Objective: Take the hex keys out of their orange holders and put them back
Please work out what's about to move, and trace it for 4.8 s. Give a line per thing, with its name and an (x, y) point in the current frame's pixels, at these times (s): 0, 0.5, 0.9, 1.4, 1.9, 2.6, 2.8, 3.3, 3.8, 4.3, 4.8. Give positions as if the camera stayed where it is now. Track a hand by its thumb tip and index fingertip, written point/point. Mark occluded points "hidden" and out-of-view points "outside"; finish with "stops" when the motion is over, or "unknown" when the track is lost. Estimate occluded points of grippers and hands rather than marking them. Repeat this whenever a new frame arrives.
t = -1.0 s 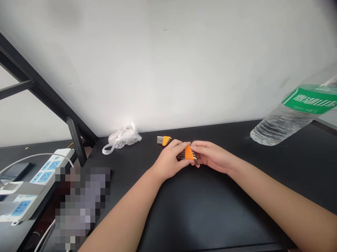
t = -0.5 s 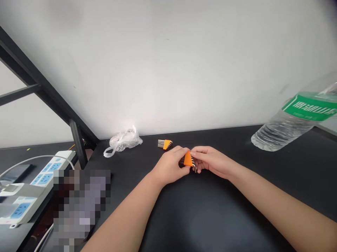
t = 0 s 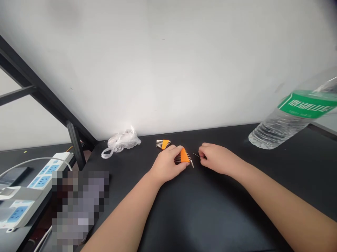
orange hex key holder with keys: (184, 156) (186, 157) (186, 158) (186, 157) (190, 160) (187, 163) (184, 157) (181, 156) (185, 146) (198, 133) (198, 133)
orange hex key holder: (165, 144) (165, 144) (165, 144) (165, 144) (165, 144) (165, 144) (165, 144) (168, 147) (176, 150) (186, 163) (183, 163)
left hand: (188, 163)/(186, 154) (190, 165)/(188, 158) (191, 166)/(188, 158) (191, 166)/(189, 158) (193, 169)/(192, 159) (191, 172)/(191, 158) (188, 163)/(188, 149) (164, 152)/(170, 140) (177, 156)/(176, 139) (187, 170)/(188, 154) (185, 171)/(185, 152)
right hand: (205, 158)/(206, 160) (201, 155)/(202, 158) (202, 155)/(202, 159) (202, 156)/(203, 159) (197, 154)/(197, 156) (207, 154)/(214, 155) (236, 151)/(249, 158) (237, 139)/(236, 138) (193, 159)/(182, 155) (190, 159)/(185, 156) (199, 157)/(196, 154)

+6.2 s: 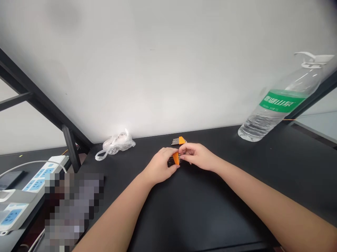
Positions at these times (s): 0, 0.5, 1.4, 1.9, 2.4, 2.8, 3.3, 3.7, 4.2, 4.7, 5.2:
orange hex key holder: (176, 158) (171, 155) (172, 156) (175, 158) (171, 155) (173, 155) (173, 155) (172, 153) (175, 155) (173, 154) (171, 152)
large silver hex key: (184, 155) (184, 155) (184, 165) (183, 162) stops
long silver hex key: hidden (183, 149) (183, 162) stops
left hand: (178, 166)/(182, 154) (173, 162)/(174, 149) (175, 163)/(176, 150) (178, 165)/(182, 153) (174, 160)/(175, 148) (176, 162)/(178, 149) (175, 161)/(177, 148) (174, 158)/(174, 146) (177, 162)/(179, 149) (175, 160)/(177, 147) (173, 159)/(174, 146)
right hand: (181, 157)/(179, 156) (192, 149)/(189, 149) (192, 167)/(193, 165) (182, 158)/(180, 158) (191, 165)/(191, 160) (187, 161)/(184, 161) (193, 155)/(189, 154) (192, 164)/(191, 163) (185, 157)/(182, 159) (191, 156)/(186, 155) (193, 161)/(191, 159)

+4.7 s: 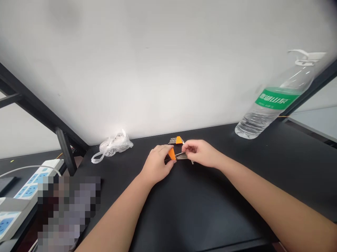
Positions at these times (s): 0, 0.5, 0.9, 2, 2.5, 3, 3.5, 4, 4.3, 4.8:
large silver hex key: (182, 159) (182, 159) (182, 159) (182, 159) (182, 159) (182, 159) (182, 159) (182, 159) (181, 162) (176, 148)
right hand: (190, 155)/(185, 155) (192, 160)/(190, 158) (184, 156)/(180, 154) (191, 161)/(188, 158) (181, 159)/(177, 159) (196, 152)/(192, 153) (190, 158)/(189, 157) (191, 159)/(190, 159) (193, 161)/(193, 162) (191, 147)/(185, 150)

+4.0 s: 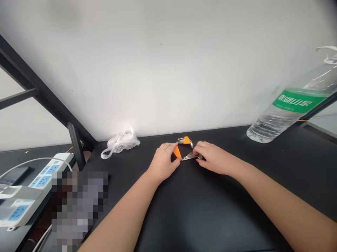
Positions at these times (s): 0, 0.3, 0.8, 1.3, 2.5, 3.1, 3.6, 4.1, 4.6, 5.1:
orange hex key holder: (177, 152) (177, 152) (179, 153) (184, 157) (181, 156) (183, 157) (181, 157) (180, 155) (181, 155) (182, 158)
large silver hex key: (190, 159) (191, 161) (189, 147) hidden hidden hidden hidden hidden hidden hidden
long silver hex key: (190, 157) (190, 157) (190, 157) hidden (189, 150) hidden hidden hidden hidden hidden
left hand: (179, 158)/(180, 144) (179, 158)/(180, 144) (182, 161)/(183, 145) (187, 165)/(190, 150) (183, 164)/(184, 145) (186, 165)/(188, 149) (185, 161)/(189, 149) (183, 162)/(184, 144) (184, 164)/(184, 143) (185, 166)/(187, 147)
right hand: (200, 159)/(198, 160) (202, 161)/(202, 162) (201, 147)/(195, 150) (196, 154)/(187, 154) (201, 150)/(194, 153) (194, 158)/(189, 156) (203, 156)/(199, 155) (200, 157)/(199, 158) (199, 152)/(192, 155) (198, 155)/(193, 159)

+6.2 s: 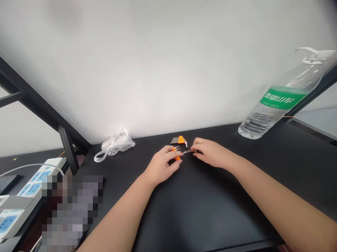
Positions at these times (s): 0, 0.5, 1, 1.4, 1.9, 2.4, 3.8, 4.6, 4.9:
medium silver hex key: (187, 152) (187, 152) (187, 155) (183, 153) (180, 155) hidden hidden hidden hidden
thin silver hex key: hidden hidden (185, 151) hidden hidden hidden (186, 151) (181, 156) (181, 157)
left hand: (180, 161)/(184, 156) (178, 161)/(181, 153) (177, 163)/(177, 146) (174, 164)/(177, 146) (177, 164)/(178, 146) (178, 166)/(182, 148) (177, 162)/(180, 156) (176, 162)/(178, 145) (177, 163)/(179, 146)
right hand: (196, 153)/(195, 155) (195, 152)/(194, 155) (196, 154)/(196, 158) (192, 158)/(190, 158) (193, 158)/(186, 161) (185, 161)/(178, 162) (195, 151)/(192, 154) (191, 158)/(190, 161) (190, 159)/(186, 163)

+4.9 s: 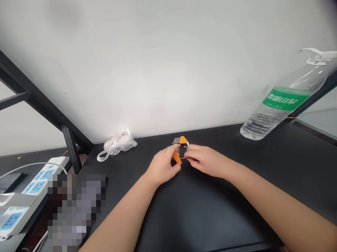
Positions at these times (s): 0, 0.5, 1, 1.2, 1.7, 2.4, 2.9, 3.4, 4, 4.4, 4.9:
small silver hex key: hidden hidden hidden hidden hidden (188, 149) (184, 155) (183, 158) (184, 157) (184, 158) (180, 156)
left hand: (179, 163)/(181, 146) (179, 163)/(181, 146) (180, 164)/(182, 147) (180, 165)/(182, 148) (181, 167)/(185, 150) (178, 160)/(182, 155) (177, 161)/(179, 146) (179, 163)/(181, 148) (178, 162)/(180, 147) (180, 164)/(182, 147) (178, 159)/(176, 144)
right hand: (192, 160)/(188, 164) (193, 159)/(188, 163) (194, 157)/(189, 162) (193, 157)/(189, 162) (190, 160)/(186, 165) (194, 151)/(196, 154) (194, 158)/(194, 161) (191, 157)/(188, 163) (192, 156)/(188, 161) (191, 157)/(187, 161) (184, 156)/(181, 157)

